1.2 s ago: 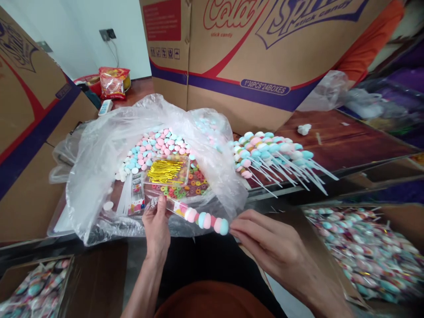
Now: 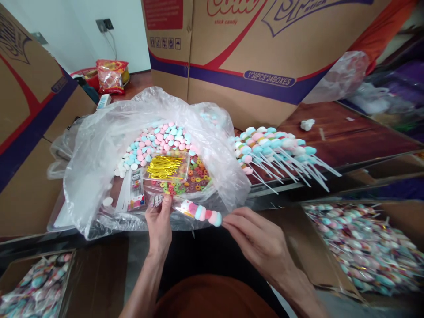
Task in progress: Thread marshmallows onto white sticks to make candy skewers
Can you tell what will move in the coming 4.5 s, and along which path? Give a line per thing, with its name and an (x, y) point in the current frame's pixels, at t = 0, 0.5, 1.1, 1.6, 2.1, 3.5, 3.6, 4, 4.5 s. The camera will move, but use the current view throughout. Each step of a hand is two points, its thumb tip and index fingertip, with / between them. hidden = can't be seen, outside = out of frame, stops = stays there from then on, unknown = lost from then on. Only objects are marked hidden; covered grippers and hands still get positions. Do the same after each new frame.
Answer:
pastel marshmallow skewer: (201, 214) (198, 211) (187, 208) (184, 202) (174, 194) (131, 196) (132, 195) (137, 189) (161, 187)
clear printed candy wrapper: (175, 205) (178, 204) (178, 202) (178, 198) (172, 191) (130, 192) (131, 192) (136, 186) (161, 184)
gold twist tie: hidden hidden hidden hidden hidden hidden hidden (153, 189) (161, 203)
left hand: (168, 194)/(170, 197) (171, 194)/(173, 196) (182, 200)/(182, 198) (186, 203)/(187, 201) (186, 204)/(189, 204) (132, 209)/(140, 217) (136, 208)/(138, 217) (141, 202)/(141, 205) (157, 204)/(157, 206)
right hand: (231, 221)/(222, 224) (221, 218)/(214, 223) (208, 220)/(200, 224) (197, 214)/(198, 225) (195, 219)/(193, 230) (171, 169)/(168, 170) (172, 168)/(168, 168) (159, 189)/(157, 193) (164, 203)/(166, 209)

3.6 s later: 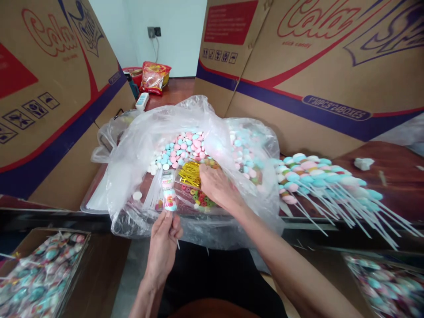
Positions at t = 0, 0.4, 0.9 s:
pastel marshmallow skewer: (170, 196) (176, 190) (201, 195)
clear printed candy wrapper: (169, 193) (176, 188) (202, 192)
gold twist tie: hidden (192, 195) (199, 212)
left hand: (174, 210)/(171, 220) (180, 206)/(176, 209) (197, 213)/(193, 214)
right hand: (207, 176)/(201, 175) (199, 197)/(196, 200) (202, 213)/(202, 220)

